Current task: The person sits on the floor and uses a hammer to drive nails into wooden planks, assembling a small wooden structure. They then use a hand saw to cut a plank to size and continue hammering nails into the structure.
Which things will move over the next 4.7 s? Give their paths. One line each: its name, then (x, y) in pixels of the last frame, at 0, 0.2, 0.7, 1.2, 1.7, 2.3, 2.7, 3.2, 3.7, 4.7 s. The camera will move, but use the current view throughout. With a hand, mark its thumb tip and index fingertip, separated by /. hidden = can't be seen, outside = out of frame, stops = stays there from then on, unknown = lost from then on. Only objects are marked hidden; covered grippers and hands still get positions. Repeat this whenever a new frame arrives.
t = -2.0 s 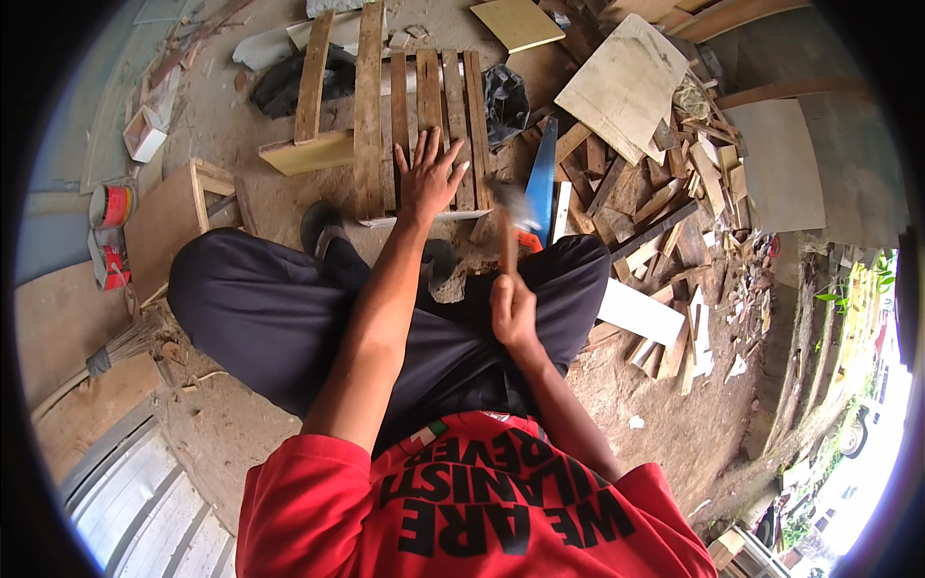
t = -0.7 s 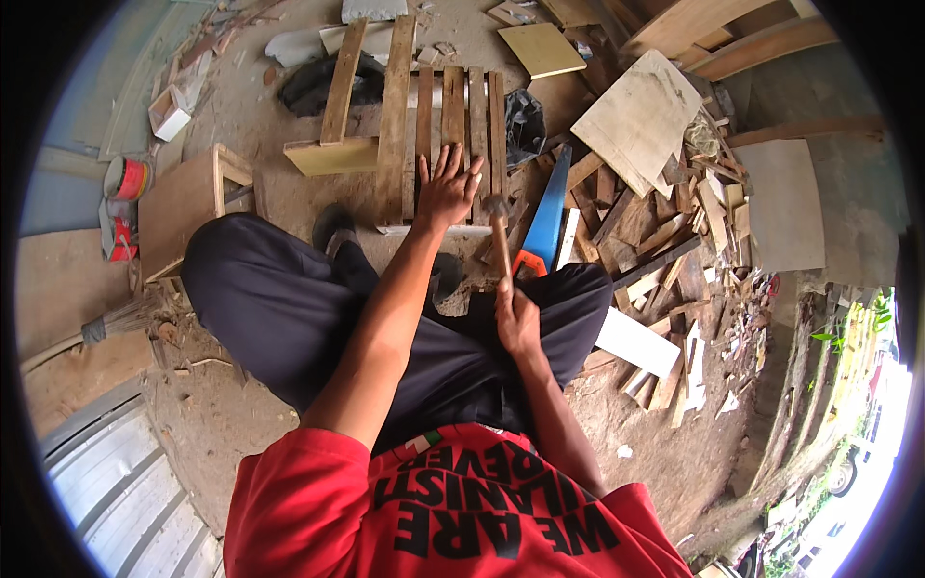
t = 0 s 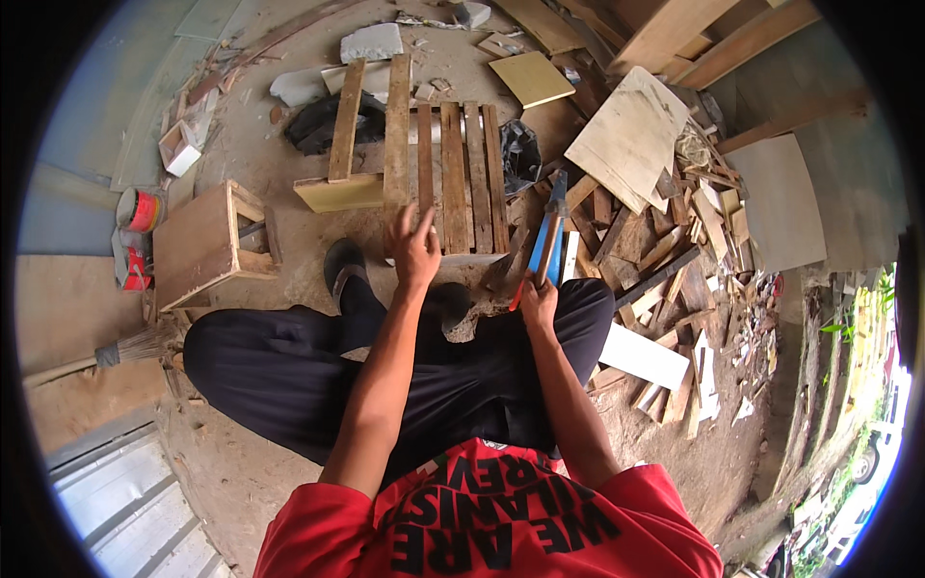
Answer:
wooden-handled claw hammer: (549, 238) (548, 222) (503, 221) (488, 248) (526, 179) (546, 118) (484, 199) stops
slatted wooden shelf unit: (422, 171) (420, 171) (410, 170) (373, 157) (362, 165) (380, 155) (386, 151) (395, 133) stops
left hand: (434, 229)/(427, 208) (395, 238)/(361, 235) (387, 234)/(392, 237) (345, 213)/(340, 218) (323, 208)/(331, 196) (387, 163)/(386, 137) (431, 130)/(427, 106) (440, 136)/(440, 110) (432, 134)/(434, 110) (431, 131)/(434, 107)
right hand: (526, 268)/(525, 283) (524, 236)/(521, 251) (482, 231)/(479, 249) (470, 265)/(465, 269) (491, 242)/(480, 240) (561, 145)/(557, 165) (501, 220)/(509, 217) (493, 225)/(499, 220) (527, 172)/(525, 169) (509, 174)/(513, 175)

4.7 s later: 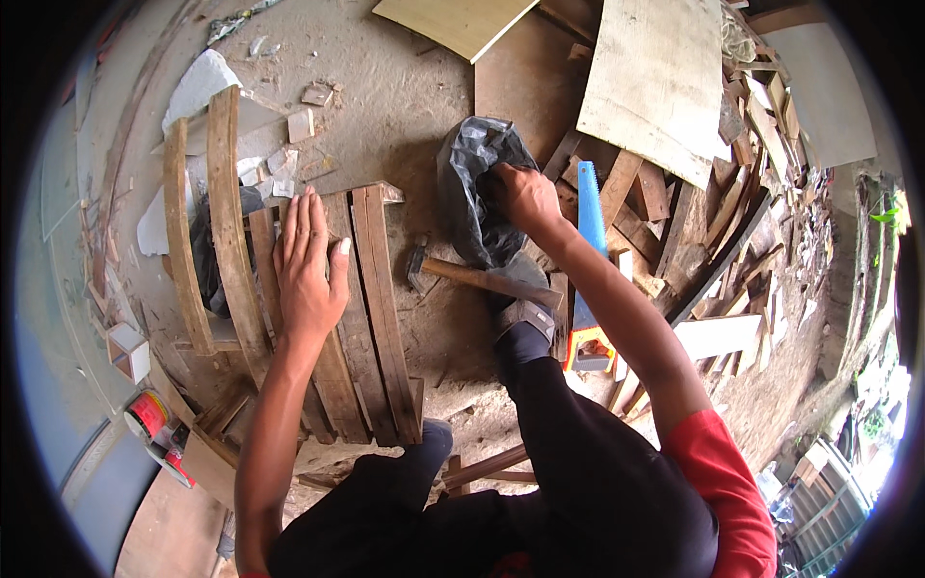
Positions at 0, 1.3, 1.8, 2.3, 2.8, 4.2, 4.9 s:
slatted wooden shelf unit: (289, 289) (288, 299) (283, 308) stops
small metal nail: hidden (401, 154) (327, 193) (327, 205) (340, 195) stops
left hand: (339, 241)/(316, 195) (350, 237)/(322, 193) (354, 233)/(326, 190) (345, 214)/(329, 192) (342, 201)/(335, 194) (326, 202)/(321, 191) (328, 202)/(325, 190)
right hand: (492, 185)/(498, 179) (407, 169)/(398, 152) (344, 193)/(336, 178) (364, 216)/(330, 206) (360, 198)/(346, 184) (349, 188)/(359, 184) (491, 287)/(487, 260)

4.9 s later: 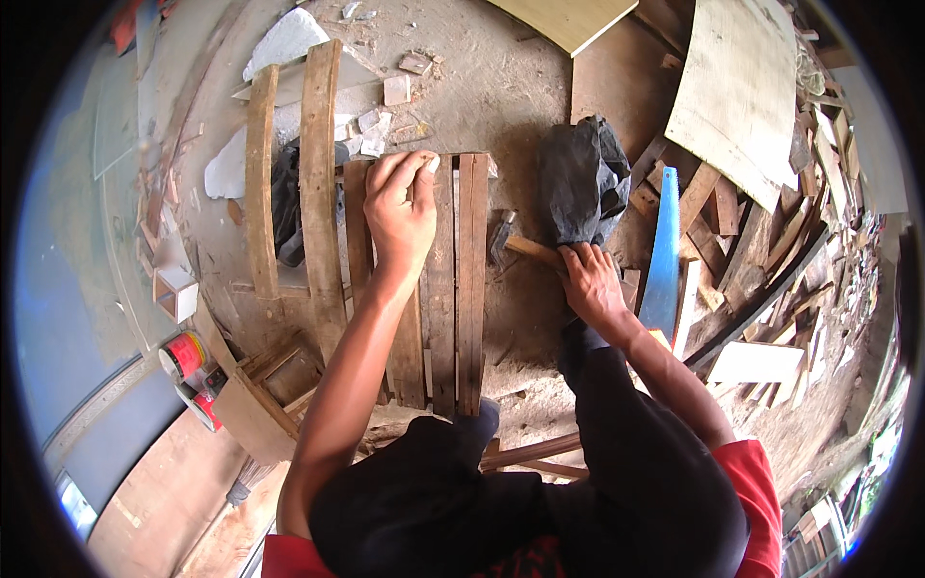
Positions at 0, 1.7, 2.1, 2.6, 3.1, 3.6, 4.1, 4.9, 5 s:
wooden-handled claw hammer: (538, 251) (485, 157) (487, 171) (508, 152) (497, 170) (489, 180) (496, 162) (494, 177) (506, 161)
left hand: (427, 166)/(426, 153) (445, 171)/(441, 163) (442, 165)/(439, 157) (434, 173)/(434, 152) (437, 176)/(427, 154) (442, 171)/(406, 150) stops
right hand: (566, 275)/(565, 248) (552, 204)/(553, 165) (552, 205)/(552, 169) (561, 218)/(563, 184) (556, 228)/(550, 186) (547, 224)/(548, 185) (554, 214)/(552, 169) (545, 218)/(545, 176) (558, 213)/(559, 170)

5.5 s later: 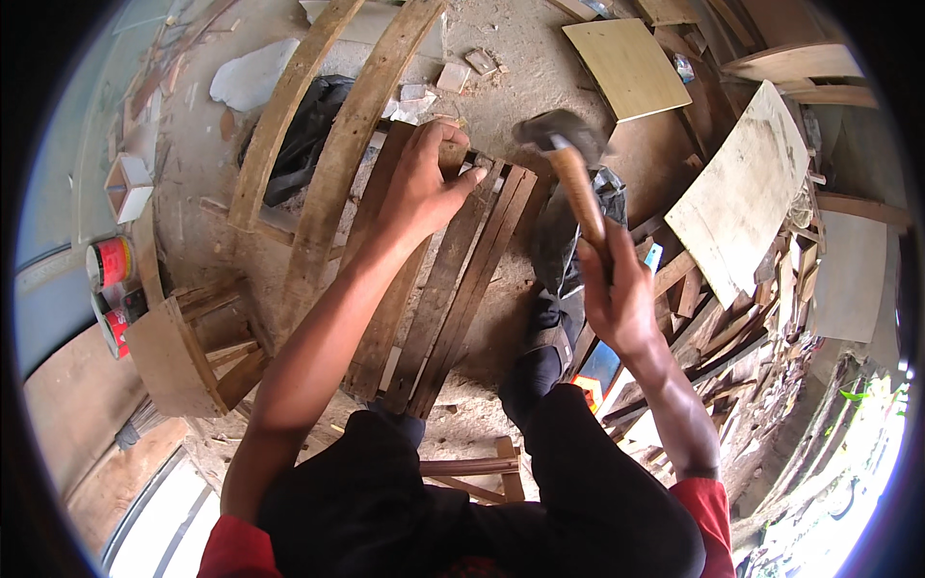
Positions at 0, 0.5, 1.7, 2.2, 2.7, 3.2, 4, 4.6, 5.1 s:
wooden-handled claw hammer: (578, 188) (580, 183) (553, 186) (612, 151) outside hidden (532, 407) (492, 384) (487, 400)
slatted wooden shelf unit: (383, 228) (383, 228) (382, 226) (371, 251) (346, 454) (346, 454) (362, 278) (373, 264) (372, 261)
left hand: (479, 170)/(459, 139) (479, 170)/(459, 140) (477, 168)/(460, 136) (478, 156)/(462, 128) (397, 237)/(386, 178) (158, 284)/(170, 244) (331, 338)/(297, 301) (355, 346)/(317, 313) (358, 344)/(323, 315)
right hand: (582, 249)/(596, 218) (581, 246)/(593, 220) (566, 245)/(579, 218) (589, 201)/(599, 222) unknown

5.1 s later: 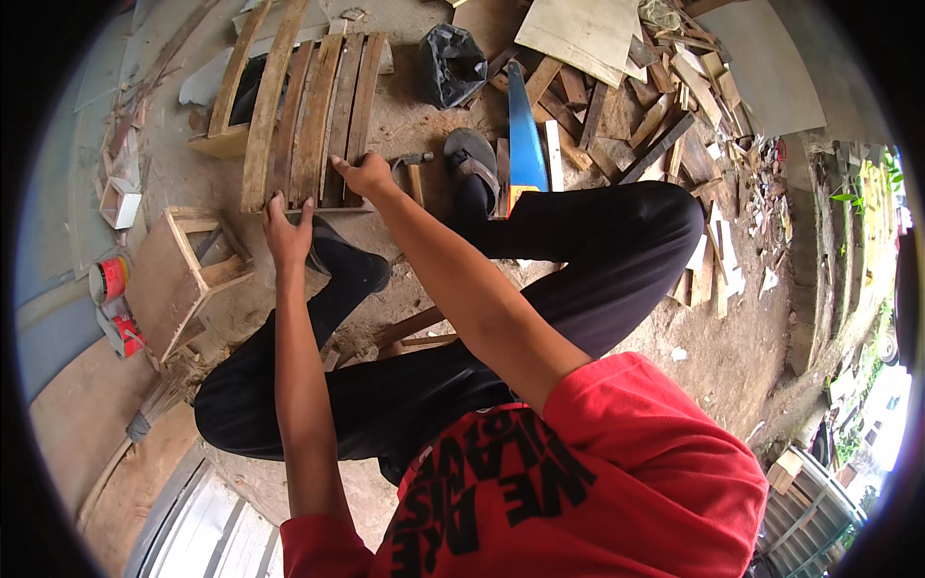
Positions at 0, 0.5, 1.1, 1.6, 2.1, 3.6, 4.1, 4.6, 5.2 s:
slatted wooden shelf unit: (301, 116) (287, 113) (296, 114) (327, 99) (385, 69) (201, 98) (257, 38) (266, 43) (270, 66)
left hand: (307, 197)/(279, 191) (227, 176)/(205, 187) (259, 157)/(258, 179) (299, 157)/(293, 170) (375, 159)/(379, 147) unknown
right hand: (332, 159)/(365, 162) (345, 149)/(368, 165) (337, 151)/(367, 171) (389, 146)/(410, 166) (376, 122)/(418, 113) (328, 123)/(325, 108) (300, 65)/(313, 62) (313, 52)/(324, 43) (315, 64)/(324, 47)

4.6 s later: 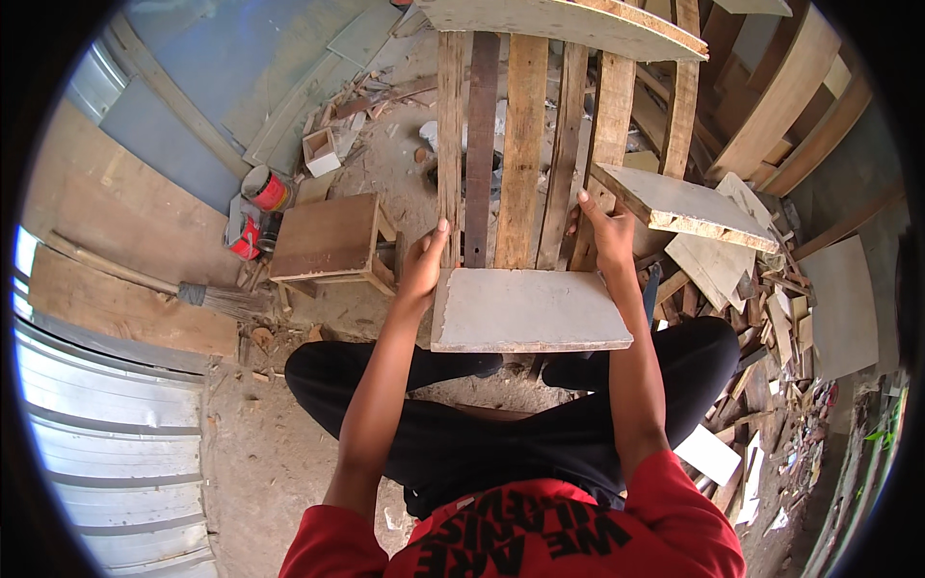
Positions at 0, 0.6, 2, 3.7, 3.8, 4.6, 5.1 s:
slatted wooden shelf unit: (564, 166) (555, 180) (534, 198) (534, 201) (503, 191) (540, 186) (567, 157)
left hand: (443, 218)/(455, 235) (457, 244)/(443, 273) (406, 111)/(441, 107) (403, 194)/(387, 207) (373, 188)/(354, 201) (502, 71)/(507, 92) (521, 85)/(513, 96)
right hand: (581, 191)/(584, 189) (576, 198)/(581, 191) (546, 232)/(555, 229) (683, 212)/(641, 196) (691, 194)/(641, 172) (636, 126)/(626, 129) (669, 105)/(656, 107)

